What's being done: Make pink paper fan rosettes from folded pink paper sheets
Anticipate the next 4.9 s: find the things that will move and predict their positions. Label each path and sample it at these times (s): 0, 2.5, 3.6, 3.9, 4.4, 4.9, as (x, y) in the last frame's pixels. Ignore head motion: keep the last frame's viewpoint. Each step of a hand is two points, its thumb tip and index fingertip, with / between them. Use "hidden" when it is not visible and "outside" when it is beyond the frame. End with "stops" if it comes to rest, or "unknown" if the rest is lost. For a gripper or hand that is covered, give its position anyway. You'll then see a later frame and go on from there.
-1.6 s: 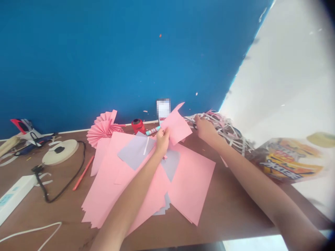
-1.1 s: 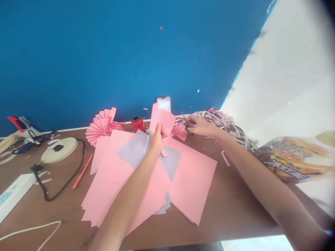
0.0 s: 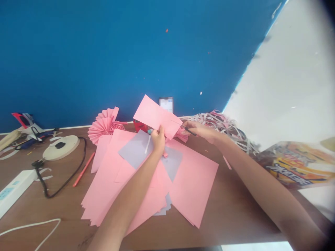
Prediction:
pink paper sheet: (158, 116) (166, 122) (159, 117) (167, 123) (167, 121) (162, 118)
right hand: (183, 132)/(182, 130) (183, 135)/(180, 135) (183, 134)/(183, 135) (183, 133)/(185, 135) (180, 136)/(182, 137) unknown

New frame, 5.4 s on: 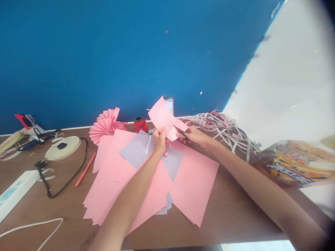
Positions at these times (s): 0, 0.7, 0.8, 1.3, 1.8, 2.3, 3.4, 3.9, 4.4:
pink paper sheet: (164, 119) (162, 121) (162, 121) (162, 122) (163, 123) (168, 126) (169, 127) stops
right hand: (176, 135)/(178, 137) (178, 135)/(182, 138) (178, 136)/(181, 138) (180, 137)/(184, 139) (182, 136)/(187, 140) (179, 135)/(182, 136) (177, 133)/(182, 134) (178, 134)/(184, 135) (179, 133)/(182, 133)

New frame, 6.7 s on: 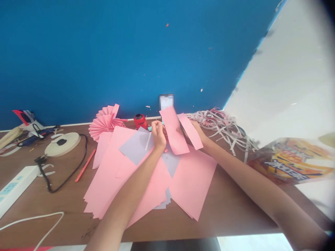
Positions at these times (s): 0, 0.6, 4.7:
pink paper sheet: (174, 130) (174, 122) (210, 118)
black-handled scissors: (181, 125) (180, 119) hidden
wide pink paper strip: (191, 131) (190, 130) (166, 126)
left hand: (161, 123)/(162, 125) (186, 138)/(191, 131) (165, 124)/(166, 128)
right hand: (176, 133)/(185, 131) (184, 129)/(188, 129) unknown

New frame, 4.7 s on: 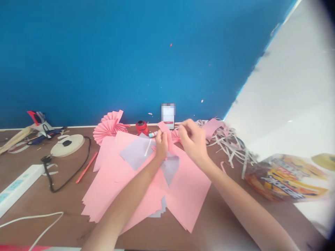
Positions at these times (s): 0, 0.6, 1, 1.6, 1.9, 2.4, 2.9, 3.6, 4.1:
wide pink paper strip: (167, 135) (177, 135) (177, 146) (178, 147) (179, 146) (172, 137) (173, 136) (174, 135) (170, 138)
left hand: (166, 132)/(167, 137) (173, 135)/(175, 137) (171, 133)/(173, 138) (175, 138)/(174, 145) (179, 140)/(175, 147) (171, 134)/(170, 139) (174, 135)/(174, 138) (174, 135)/(173, 137) (168, 130)/(168, 130)

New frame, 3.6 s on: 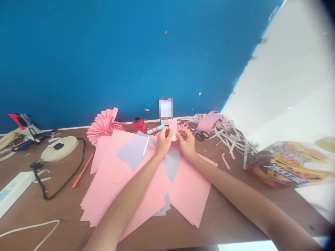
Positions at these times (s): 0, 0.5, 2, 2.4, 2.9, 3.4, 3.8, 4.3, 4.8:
wide pink paper strip: (173, 130) (169, 133) (167, 135) (167, 136) (167, 136) (167, 137) (167, 137) (175, 132) (174, 130)
left hand: (173, 129)/(172, 132) (167, 125)/(167, 125) (163, 127)/(163, 127) (162, 127)/(162, 129) (162, 126)/(163, 128) (163, 126)/(164, 128) (164, 126)/(165, 128) (170, 128)/(169, 131) (169, 127)/(169, 129)
right hand: (176, 133)/(177, 132) (173, 136)/(173, 134) (172, 137)/(172, 135) (172, 138)/(172, 135) (172, 138)/(172, 135) (172, 139)/(171, 136) (170, 139)/(170, 135) (179, 134)/(181, 128) (180, 133)/(182, 128)

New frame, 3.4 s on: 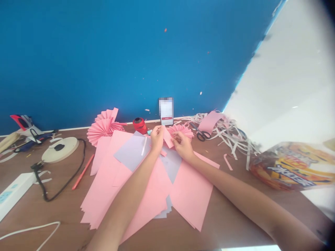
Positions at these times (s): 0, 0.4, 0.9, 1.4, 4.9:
wide pink paper strip: (167, 137) (168, 137) (176, 132) (174, 130) (160, 132)
left hand: (164, 126)/(165, 128) (164, 126)/(165, 128) (171, 128)/(169, 131) (170, 127)/(169, 129) (164, 128)/(165, 131)
right hand: (172, 139)/(171, 136) (170, 139)/(171, 135) (180, 134)/(181, 128) (181, 133)/(183, 128) (209, 144)/(207, 138)

